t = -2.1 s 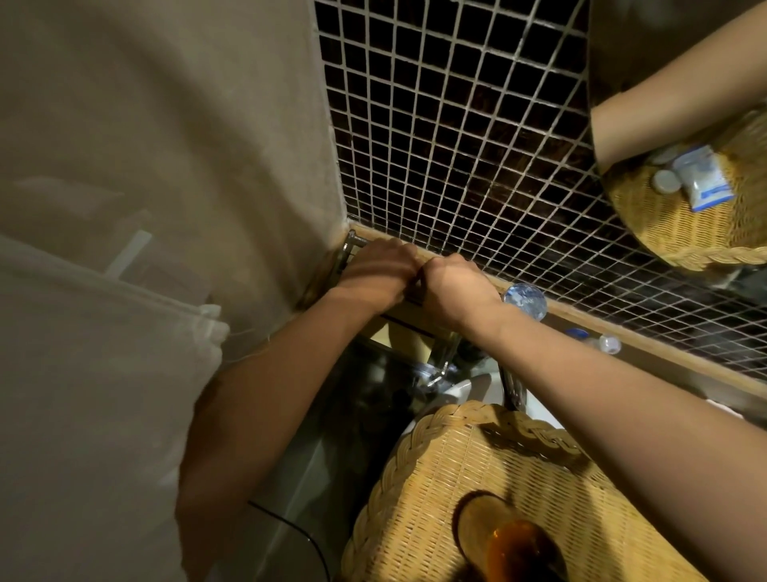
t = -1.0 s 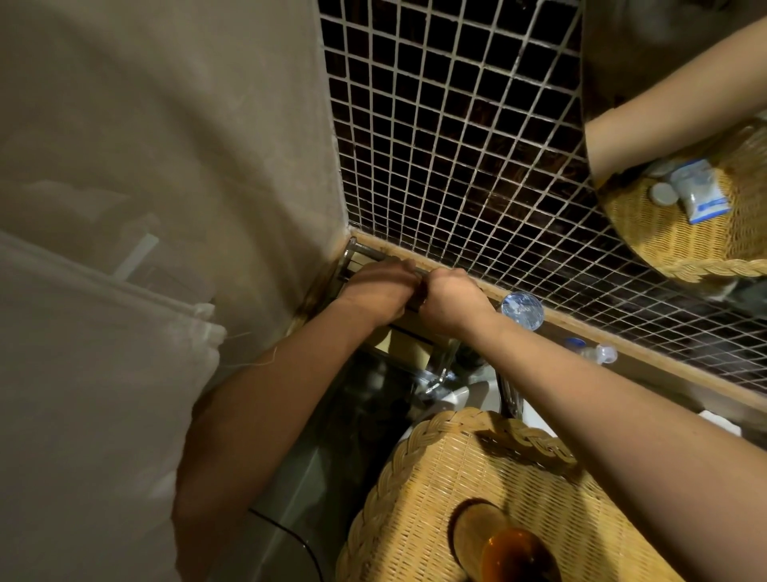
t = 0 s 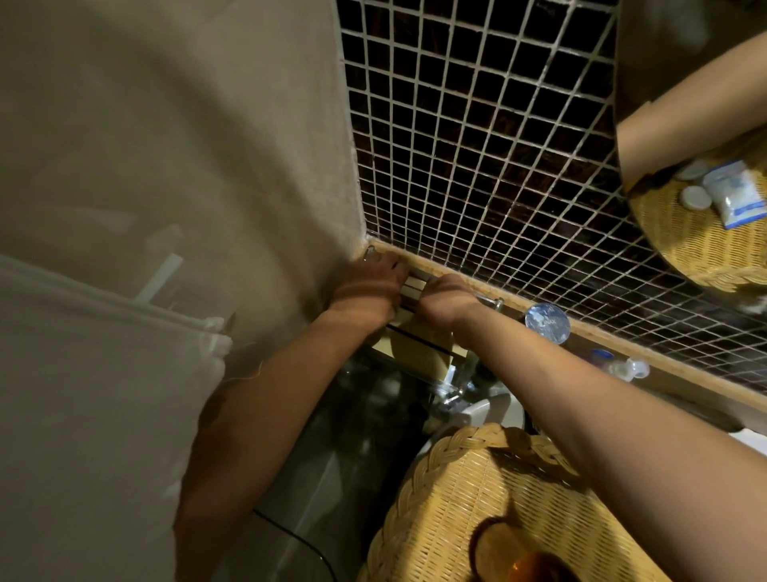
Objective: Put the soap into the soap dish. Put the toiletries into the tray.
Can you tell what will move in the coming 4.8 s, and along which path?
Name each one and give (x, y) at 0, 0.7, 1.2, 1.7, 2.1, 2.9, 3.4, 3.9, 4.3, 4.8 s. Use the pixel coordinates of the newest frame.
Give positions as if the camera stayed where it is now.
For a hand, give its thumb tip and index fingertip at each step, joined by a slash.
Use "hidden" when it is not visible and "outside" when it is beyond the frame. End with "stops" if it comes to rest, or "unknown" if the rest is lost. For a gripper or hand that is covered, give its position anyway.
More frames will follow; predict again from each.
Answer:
blue and white plastic packet: hidden hidden outside outside outside outside outside outside (760, 440) (671, 434)
small tan cardboard box: (412, 286) (397, 286) stops
left hand: (396, 291)/(402, 265) (407, 308)/(408, 273) (482, 389)/(457, 326) outside outside outside outside outside outside (663, 415)/(680, 409)
right hand: (421, 303)/(418, 304) (412, 311)/(416, 297) (483, 417)/(494, 341) outside outside outside outside outside outside (715, 421)/(709, 416)

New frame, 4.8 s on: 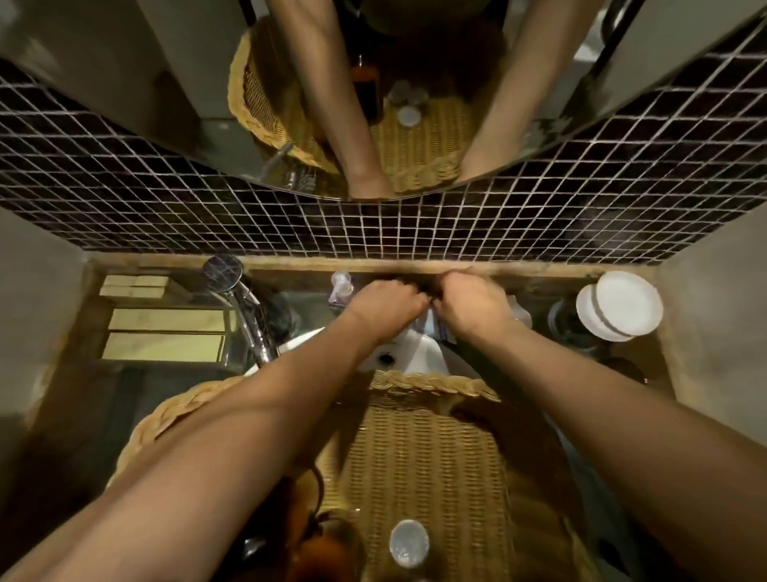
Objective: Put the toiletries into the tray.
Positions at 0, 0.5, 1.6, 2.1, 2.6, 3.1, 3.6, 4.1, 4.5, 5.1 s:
blue and white plastic packet: (428, 322) (435, 319) (412, 311) stops
round white wrapped soap: outside outside outside outside outside outside outside outside (427, 560) (498, 519)
left hand: (405, 309)/(421, 298) (417, 324)/(432, 312) (451, 414)/(426, 338) outside/(478, 567) outside outside outside outside outside outside/(471, 548)
right hand: (440, 297)/(438, 295) (442, 307)/(439, 302) (468, 426)/(457, 361) outside/(504, 576) outside outside/(416, 579) outside/(409, 577) outside/(431, 569) outside/(428, 539) (518, 565)/(516, 521)

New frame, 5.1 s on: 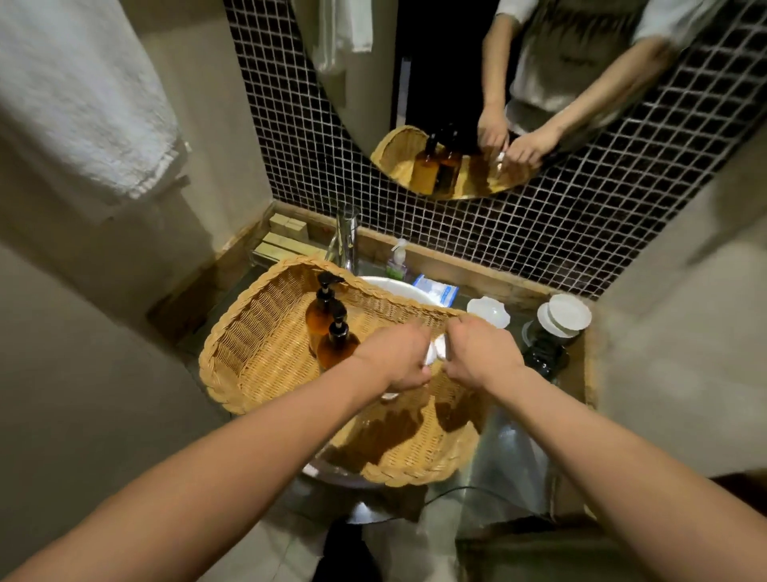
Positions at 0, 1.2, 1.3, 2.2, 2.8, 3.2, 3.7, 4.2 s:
round white wrapped soap: (389, 395) (389, 395) (389, 395) (389, 395) (389, 395) (416, 369) (450, 335) (485, 300)
round white wrapped soap: (430, 353) (479, 305) (479, 308) (487, 297) (484, 306) (482, 313) (482, 313) hidden
round white wrapped soap: (442, 347) (486, 316) (487, 318) (493, 302) (491, 309) (490, 316) (490, 316) hidden
left hand: (430, 365)/(424, 339) (470, 310)/(480, 300) (471, 312)/(481, 303) (482, 303)/(485, 290) (456, 337)/(446, 314) (392, 400)/(395, 379) (390, 392)/(407, 369) (480, 307)/(483, 285)
right hand: (445, 355)/(450, 337) (483, 317)/(488, 307) (485, 317)/(487, 308) (492, 306)/(498, 297) (459, 332)/(461, 312) (410, 400)/(411, 376) (417, 387)/(420, 365) (485, 298)/(486, 288)

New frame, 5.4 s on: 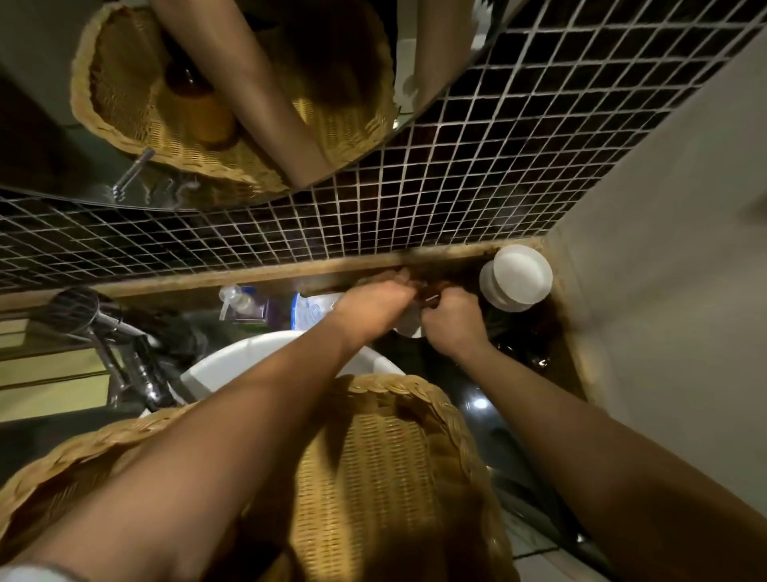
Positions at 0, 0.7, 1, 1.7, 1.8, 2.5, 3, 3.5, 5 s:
left hand: (404, 305)/(421, 283) (402, 319)/(401, 285) (390, 318)/(390, 289) (402, 320)/(407, 293) (404, 320)/(409, 290) (409, 321)/(419, 285) (402, 330)/(397, 328) (401, 329)/(395, 318) outside
right hand: (425, 309)/(425, 301) (431, 310)/(430, 286) (428, 313)/(427, 288) (423, 306)/(423, 291) (419, 303)/(417, 289) (417, 303)/(415, 298) (429, 327)/(435, 301) (427, 326)/(435, 291) outside

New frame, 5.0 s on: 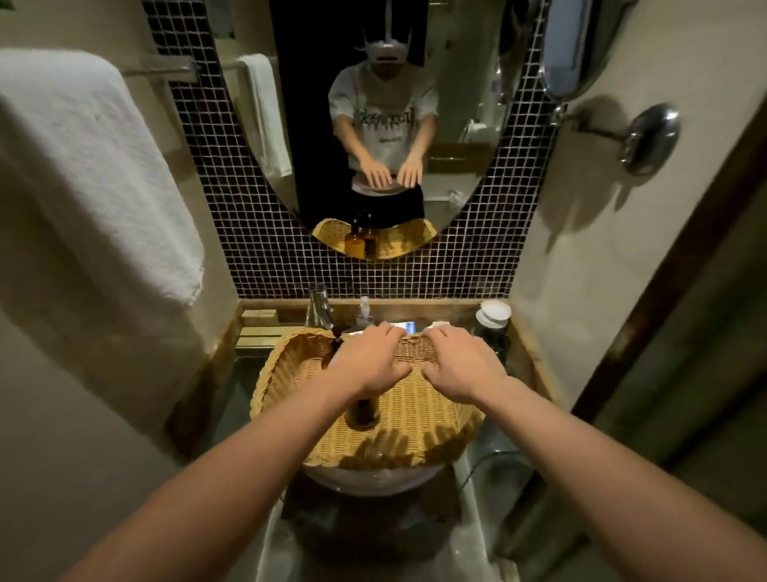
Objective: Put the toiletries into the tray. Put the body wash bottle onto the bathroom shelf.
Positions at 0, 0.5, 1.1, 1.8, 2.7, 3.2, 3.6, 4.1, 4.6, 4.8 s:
frosted glass shower door: (701, 444) (701, 444) (701, 444) outside hidden hidden hidden hidden hidden hidden
left hand: (414, 362)/(405, 329) (651, 462)/(641, 411) outside outside outside unknown
right hand: (421, 363)/(423, 330) (687, 474)/(704, 427) outside outside outside unknown

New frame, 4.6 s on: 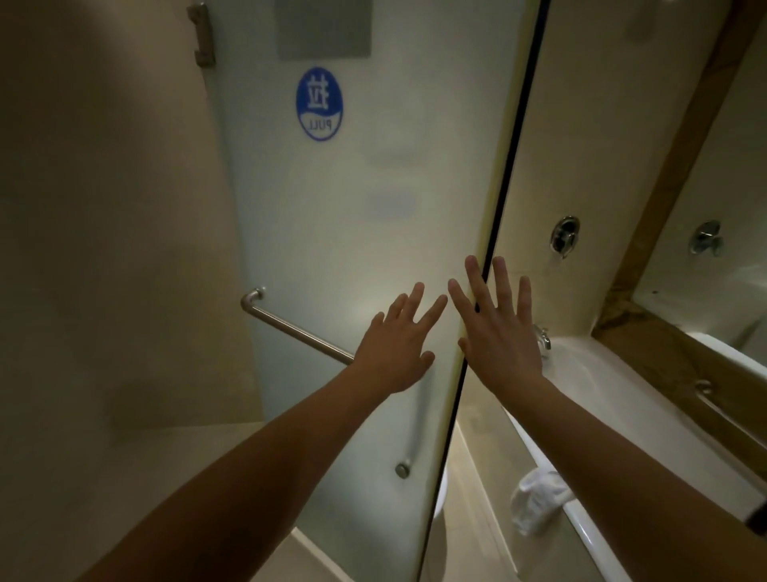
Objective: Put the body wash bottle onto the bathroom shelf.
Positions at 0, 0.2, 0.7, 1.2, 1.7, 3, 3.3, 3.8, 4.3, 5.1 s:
light amber pump bottle: hidden hidden hidden hidden hidden hidden hidden outside (18, 347) outside
dark amber pump bottle: hidden hidden hidden hidden hidden outside outside outside (81, 339) outside
left hand: (433, 351)/(439, 292) (412, 351)/(410, 295) (105, 411)/(86, 368) outside unknown
right hand: (469, 343)/(462, 279) (435, 345)/(436, 282) (103, 416)/(94, 365) outside unknown

